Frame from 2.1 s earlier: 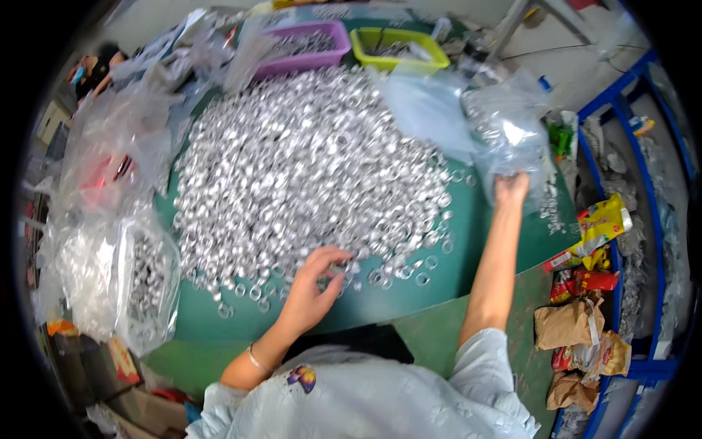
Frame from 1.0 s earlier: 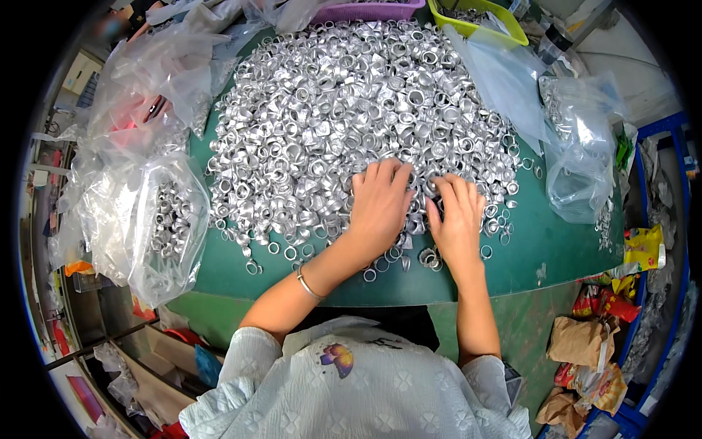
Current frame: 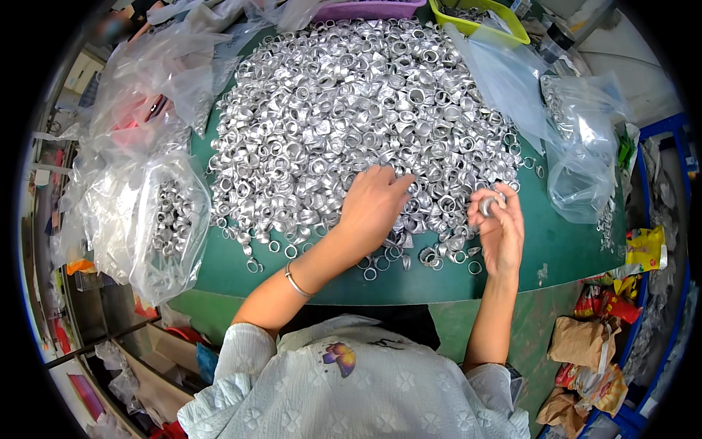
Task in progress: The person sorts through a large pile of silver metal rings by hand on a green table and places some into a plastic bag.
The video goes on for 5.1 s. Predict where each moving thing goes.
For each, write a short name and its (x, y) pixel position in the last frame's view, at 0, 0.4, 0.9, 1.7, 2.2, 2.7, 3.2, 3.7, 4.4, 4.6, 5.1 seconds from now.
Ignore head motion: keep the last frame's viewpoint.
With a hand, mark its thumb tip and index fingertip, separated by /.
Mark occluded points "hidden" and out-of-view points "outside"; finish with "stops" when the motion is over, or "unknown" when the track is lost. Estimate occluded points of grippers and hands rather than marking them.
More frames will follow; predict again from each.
handful of silver rings: hidden hidden hidden hidden hidden hidden (376, 249) (353, 272) (348, 250) hidden hidden
silver square-faced ring: hidden hidden (475, 203) (469, 186) hidden hidden hidden hidden hidden hidden hidden
left hand: (406, 197)/(412, 181) (383, 206)/(387, 198) (399, 194)/(405, 189) (382, 200)/(386, 186) (374, 196)/(376, 177) (365, 210)/(376, 206) (367, 223)/(392, 236) (357, 251)/(383, 245) (369, 250)/(371, 247) (362, 239)/(364, 222) (353, 239)/(345, 224)
right hand: (492, 201)/(494, 185) (460, 194)/(461, 197) (476, 206)/(471, 202) (472, 194)/(467, 187) (416, 202)/(417, 189) (399, 198)/(406, 190) (404, 191)/(402, 178) (527, 183)/(533, 174) (421, 214)/(420, 201) (437, 216)/(438, 208) (419, 227)/(426, 226)

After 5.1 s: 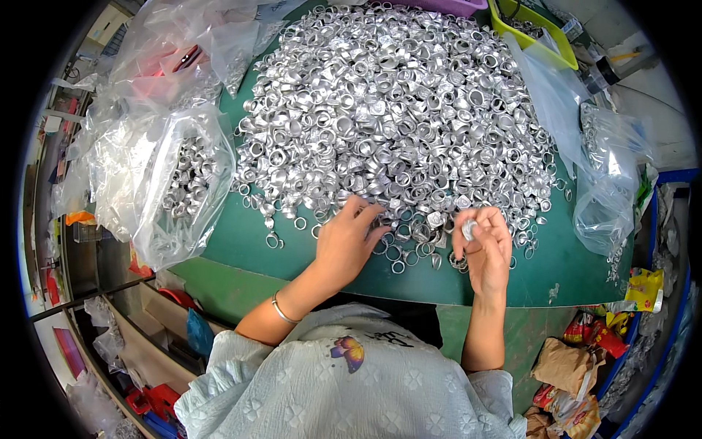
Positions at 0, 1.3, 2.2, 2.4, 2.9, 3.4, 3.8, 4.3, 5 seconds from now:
handful of silver rings: hidden (379, 273) (391, 297) (283, 253) hidden hidden hidden hidden hidden
silver metal ring: hidden hidden hidden hidden hidden hidden hidden (406, 247) (437, 216)
left hand: (385, 228)/(381, 212) (403, 257)/(408, 261) (382, 267)/(403, 274) (267, 236)/(284, 230) (157, 182)/(147, 180) (364, 251)/(364, 240) (351, 251)/(348, 232) (320, 251)/(321, 230) (334, 217)/(338, 199)
right hand: (460, 228)/(466, 229) (438, 230)/(441, 214) (412, 295)/(420, 275) (437, 267)/(442, 256) (429, 264)/(430, 254) (419, 260)/(419, 244) (384, 251)/(386, 235) (410, 246)/(405, 231) (420, 212)/(416, 202)

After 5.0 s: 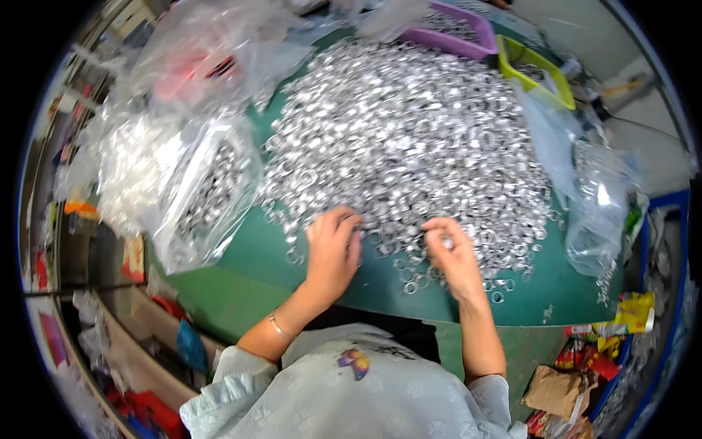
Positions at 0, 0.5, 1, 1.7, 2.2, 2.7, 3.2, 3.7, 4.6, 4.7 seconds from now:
clear zip plastic bag: (551, 134) (551, 134) (551, 129) (517, 111) (470, 145) (475, 178) (476, 194) (471, 226) (495, 230) (488, 218)
silver metal ring: (448, 241) hidden hidden hidden hidden hidden (477, 291) (490, 296) hidden hidden
left hand: (354, 239)/(360, 222) (490, 207)/(508, 184) (514, 90)/(515, 92) (429, 76)/(433, 83) (432, 64)/(410, 34) (442, 244)/(447, 241) (453, 278)/(442, 265) (478, 289)/(474, 285) (452, 265)/(473, 244) (450, 161)/(447, 183)
right hand: (433, 238)/(429, 229) (555, 193)/(558, 190) (570, 175)/(569, 177) (540, 195)/(572, 165) (510, 234)/(500, 238) (495, 247)/(487, 239) (465, 267)/(463, 266) (486, 274)/(477, 270) (531, 258)/(520, 256) (496, 270)/(488, 282)

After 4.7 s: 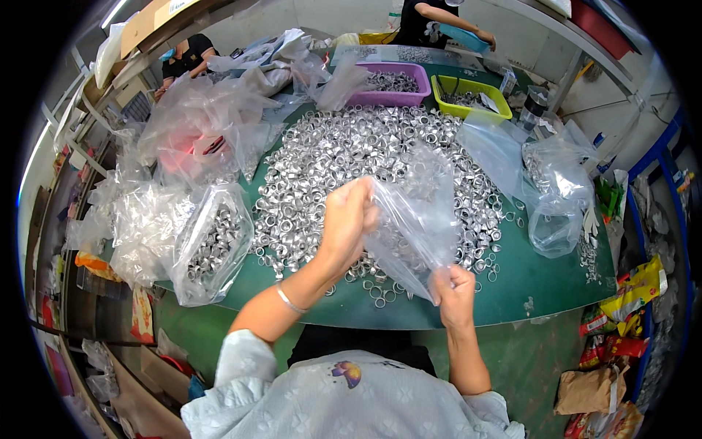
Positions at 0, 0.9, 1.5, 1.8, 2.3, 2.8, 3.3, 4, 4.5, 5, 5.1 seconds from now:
clear zip plastic bag: (415, 222) (500, 186) (511, 207) (494, 215) (582, 252) (629, 258) (581, 217) (568, 263) (573, 248) stops
clear plastic bag with rolled rim: (555, 226) (555, 226) (555, 226) (555, 226) (559, 229) (563, 232) (533, 187) (535, 203) stops
left hand: (372, 186)/(371, 202) (519, 260)/(514, 259) (521, 219)/(521, 204) (459, 190)/(464, 191) (554, 238)/(560, 199) (539, 268)/(559, 245) (500, 183)/(509, 174) (529, 223)/(533, 217) (490, 263)/(498, 246) (437, 285)/(448, 276) (426, 287)/(437, 279)
right hand: (440, 265)/(438, 278) (526, 193)/(514, 187) (529, 234)/(544, 230) (530, 237)/(524, 228) (616, 263)/(613, 260) (655, 262)/(653, 256) (575, 234)/(588, 227) (578, 247)/(580, 228) (547, 280)/(564, 268) (494, 242)/(500, 229) (490, 254)/(495, 244)

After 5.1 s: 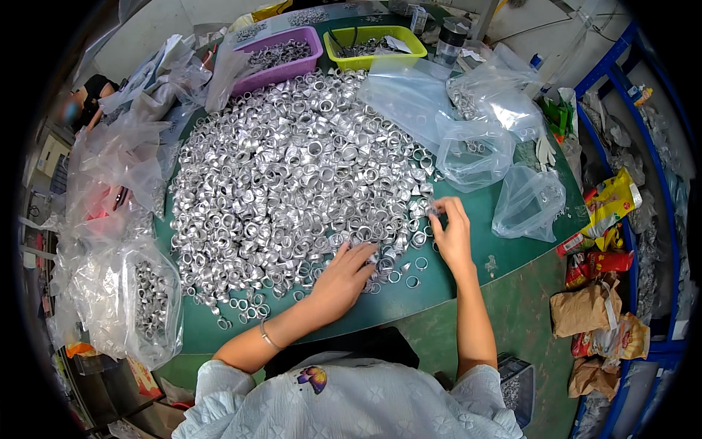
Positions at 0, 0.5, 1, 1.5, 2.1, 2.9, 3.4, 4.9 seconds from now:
handful of silver rings: hidden hidden hidden hidden hidden (410, 221) (416, 200) (361, 296)
left hand: (365, 278)/(374, 266) (376, 256)/(380, 243) (375, 256)/(380, 242) (373, 248)/(378, 231) (414, 218)/(426, 204) (403, 221)/(411, 207) (426, 203)/(430, 199) (362, 267)/(379, 282)
right hand: (431, 218)/(435, 206) (422, 220)/(425, 211) (546, 205)/(545, 201) (478, 216)/(483, 206) (470, 211)/(466, 203) (457, 219)/(452, 217) (446, 201)/(447, 201) (440, 243)/(440, 229)

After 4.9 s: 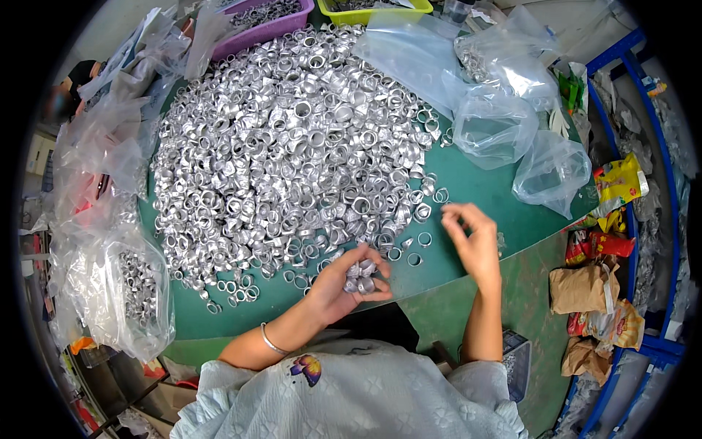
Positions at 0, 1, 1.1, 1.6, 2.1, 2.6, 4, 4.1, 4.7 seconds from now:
handful of silver rings: (361, 277) (389, 245) (389, 245) (371, 246) (369, 260) (375, 262) (366, 260) (358, 256) hidden
left hand: (362, 244)/(381, 261) (412, 234)/(417, 237) (411, 234)/(414, 234) (372, 223)/(389, 230) (369, 227)/(393, 237) (370, 231)/(391, 238) (363, 233)/(378, 235) (354, 231)/(372, 231) (127, 291)/(128, 282)
right hand: (450, 220)/(451, 204) (423, 235)/(414, 222) (425, 233)/(415, 222) (431, 205)/(439, 199) (455, 206)/(456, 199) (450, 187)/(453, 185) (502, 135)/(505, 135) (490, 133)/(493, 127) (409, 227)/(404, 218)

